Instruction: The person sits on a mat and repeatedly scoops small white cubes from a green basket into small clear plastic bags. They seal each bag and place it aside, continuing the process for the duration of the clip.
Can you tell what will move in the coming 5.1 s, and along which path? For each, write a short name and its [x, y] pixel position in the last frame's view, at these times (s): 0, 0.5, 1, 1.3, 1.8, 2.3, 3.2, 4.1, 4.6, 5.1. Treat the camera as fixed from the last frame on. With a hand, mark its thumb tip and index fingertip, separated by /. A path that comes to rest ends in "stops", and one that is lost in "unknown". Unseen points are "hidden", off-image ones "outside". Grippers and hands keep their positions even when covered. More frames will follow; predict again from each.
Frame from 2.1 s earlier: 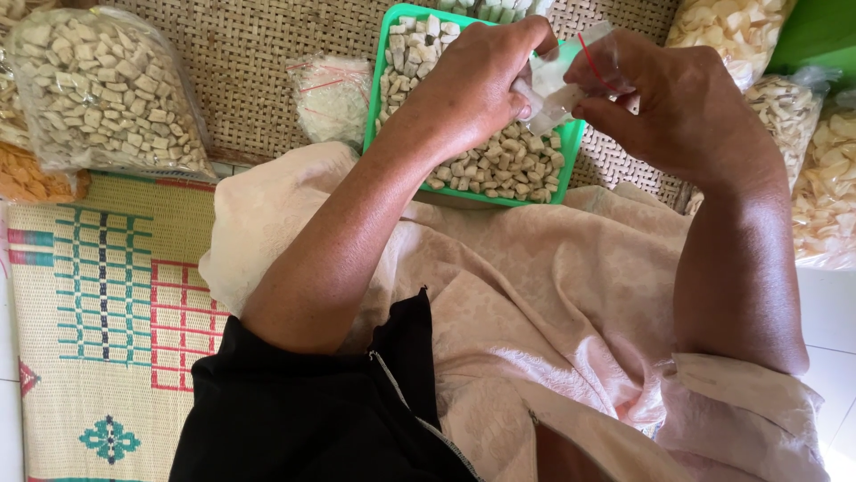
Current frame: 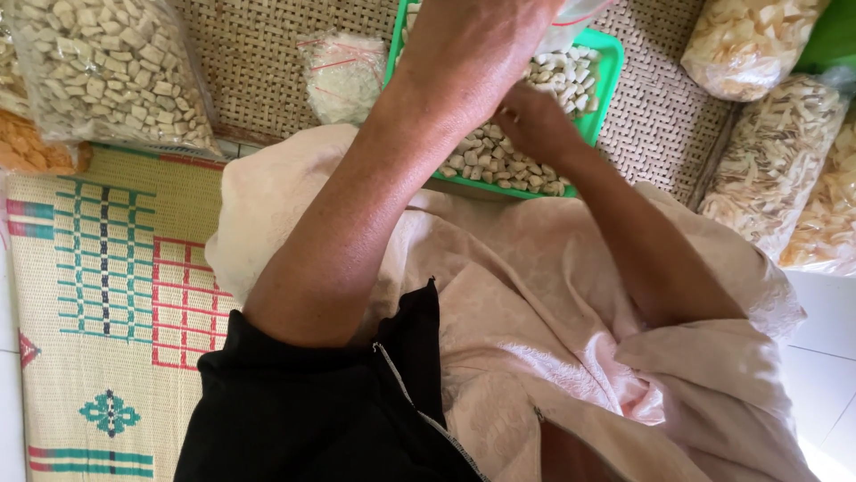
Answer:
small clear zip bag with red strip: hidden hidden [559, 30] [568, 42] [564, 72] [561, 79] [572, 51] [572, 62] [567, 81] [563, 86]
small white cube: hidden hidden hidden outside [581, 42] hidden hidden hidden hidden hidden
small white cube: hidden hidden hidden hidden hidden hidden hidden [637, 2] [590, 47] hidden
right hand: [496, 110]/[492, 109] [467, 147]/[471, 136] [512, 105]/[524, 95] outside [578, 35]/[591, 34] [579, 48]/[590, 44] [573, 136]/[564, 130] [644, 8]/[649, 15] [598, 37]/[610, 41] [597, 49]/[603, 51]

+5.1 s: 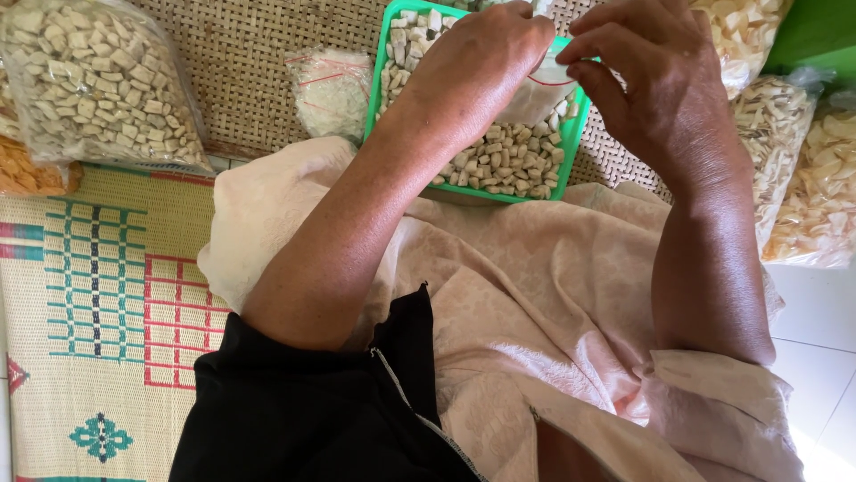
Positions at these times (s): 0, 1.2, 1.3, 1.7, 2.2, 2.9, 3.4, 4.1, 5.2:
small clear zip bag with red strip: [538, 91] [533, 55] [532, 52] [536, 48] [542, 51] [534, 78] [548, 60] [534, 82] [536, 99]
left hand: [477, 82]/[518, 68] [446, 44]/[490, 46] [444, 44]/[490, 43] [440, 39]/[489, 35] [462, 34]/[506, 39] [495, 48]/[514, 54] [515, 52]/[526, 40] [506, 59]/[526, 42] [504, 43]/[516, 47]
right hand: [564, 54]/[570, 56] [563, 116]/[560, 108] [560, 129]/[556, 117] [537, 139]/[536, 134] [615, 1]/outside [551, 26]/[562, 38] [552, 60]/[571, 26] [535, 70]/[561, 46] [537, 70]/[546, 58]

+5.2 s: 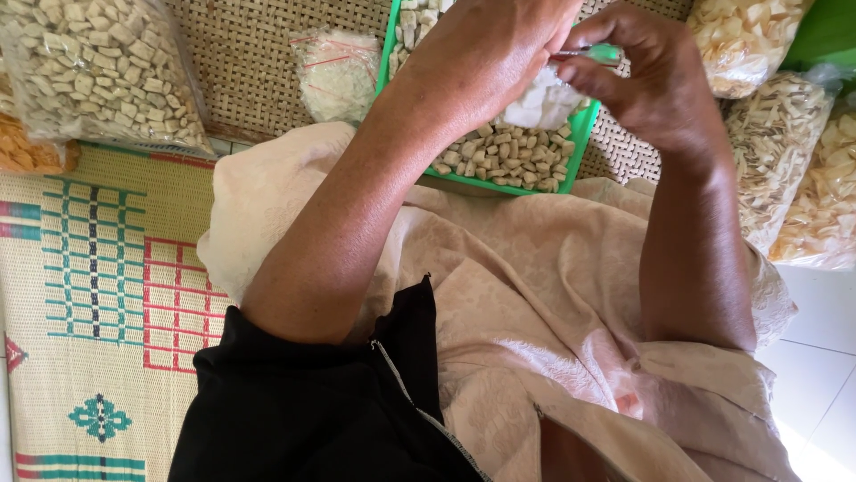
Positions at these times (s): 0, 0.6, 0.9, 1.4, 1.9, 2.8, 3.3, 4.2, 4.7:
small clear zip bag with red strip: [554, 88] [557, 39] [558, 36] [554, 49] [555, 78] [547, 93] [548, 122] [566, 125] [576, 119]
left hand: [523, 28]/[536, 32] [513, 20]/[521, 21] [508, 11]/[532, 10] [531, 25]/[543, 12] [541, 39]/[551, 50] [557, 43]/[549, 60] [550, 98]/[546, 90] [560, 113]/[553, 108] [580, 105]/[574, 102]
right hand: [556, 58]/[567, 45] [549, 114]/[554, 100] [542, 118]/[547, 108] [590, 51]/[604, 45] [591, 40]/[618, 27] [579, 85]/[581, 58] [571, 110]/[581, 97] [602, 116]/[606, 98] [597, 119]/[605, 103]

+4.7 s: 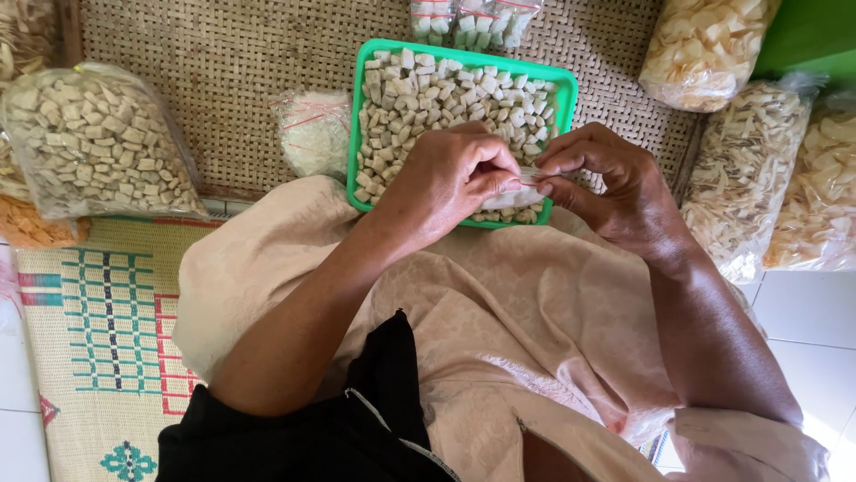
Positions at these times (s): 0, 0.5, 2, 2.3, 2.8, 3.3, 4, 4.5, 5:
small clear zip bag with red strip: [515, 190] [560, 136] hidden hidden hidden hidden hidden hidden hidden
small clear zip bag with red strip: hidden hidden hidden hidden hidden hidden [329, 102] [475, 127] [516, 145]
left hand: [516, 180]/[511, 177] [486, 135]/[493, 103] [294, 1]/outside [193, 36]/outside [282, 155]/[278, 127] [308, 148]/[298, 133] [319, 102]/[311, 96] [446, 111]/[453, 96] [495, 135]/[488, 123]
right hand: [536, 188]/[541, 173] [590, 124]/[590, 115] outside [617, 47]/[618, 51] [666, 230]/[654, 209] [692, 211]/[683, 190] [658, 214]/[650, 191] [533, 191]/[528, 160] [562, 167]/[564, 145]

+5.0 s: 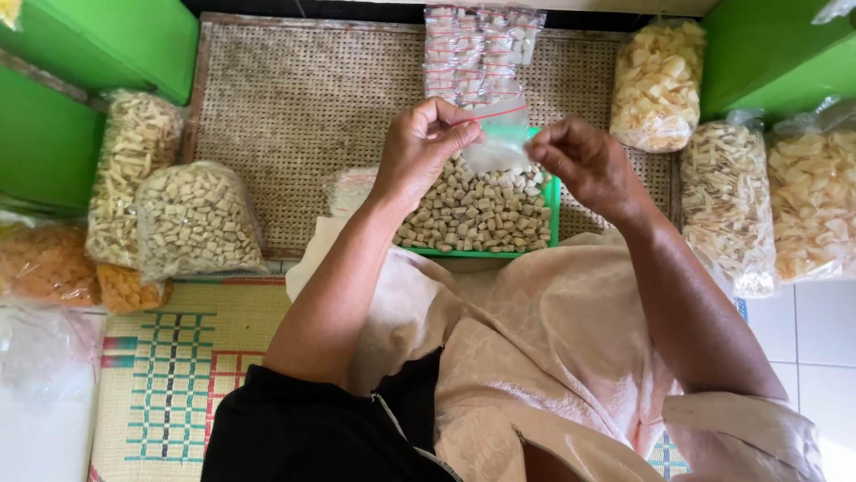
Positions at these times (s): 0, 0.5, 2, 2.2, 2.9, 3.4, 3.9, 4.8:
small clear zip bag with red strip: [495, 134] [514, 134] [512, 159] [502, 160] [460, 143] [458, 127] [461, 127] [467, 131]
left hand: [479, 128]/[474, 123] [509, 132]/[511, 123] [509, 157]/[508, 135] [482, 160]/[488, 156] [437, 142]/[438, 135] [420, 137]/[428, 133] [424, 142]/[432, 134] [428, 146]/[437, 135]
right hand: [533, 150]/[532, 138] [532, 119]/[533, 102] [520, 148]/[529, 145] [510, 154]/[519, 152] [492, 142]/[483, 140] [495, 215]/[484, 199] [499, 181]/[487, 174] [475, 208]/[474, 193]

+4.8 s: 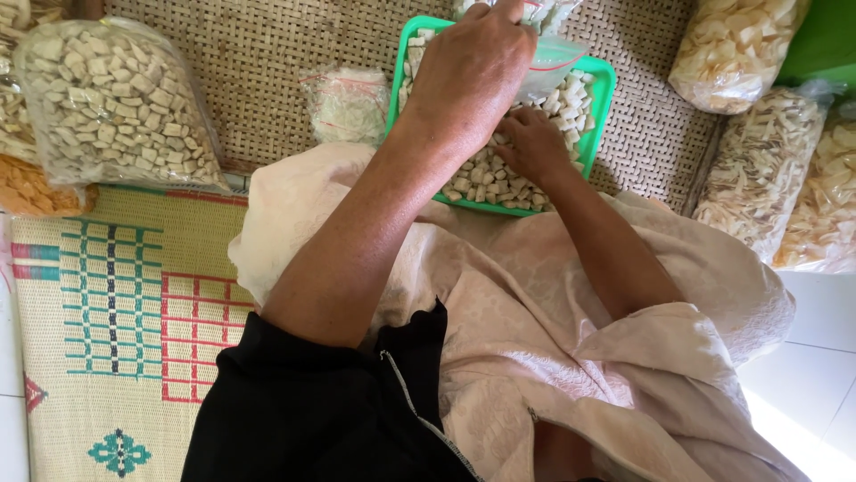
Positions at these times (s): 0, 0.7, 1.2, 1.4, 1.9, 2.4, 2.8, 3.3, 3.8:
small clear zip bag with red strip: [548, 67] [544, 63] [563, 97] [554, 105] [570, 84] [580, 80] [570, 62] [564, 57] [560, 54]
small white cube: hidden hidden [598, 78] [575, 87] hidden hidden hidden hidden hidden
left hand: [485, 75]/[506, 65] [483, 63]/[500, 69] [531, 97]/[527, 92] [517, 105]/[536, 88] [524, 72]/[547, 81] [547, 54]/[555, 67] [498, 63]/[536, 57] [480, 43]/[533, 35] [492, 46]/[535, 26]
right hand: [498, 146]/[500, 126] [517, 125]/[512, 122] [607, 75]/[604, 66] [576, 89]/[590, 75] [600, 94]/[608, 51] [570, 108]/[572, 95] [567, 95]/[572, 89] [563, 147]/[558, 117] [559, 103]/[559, 99]

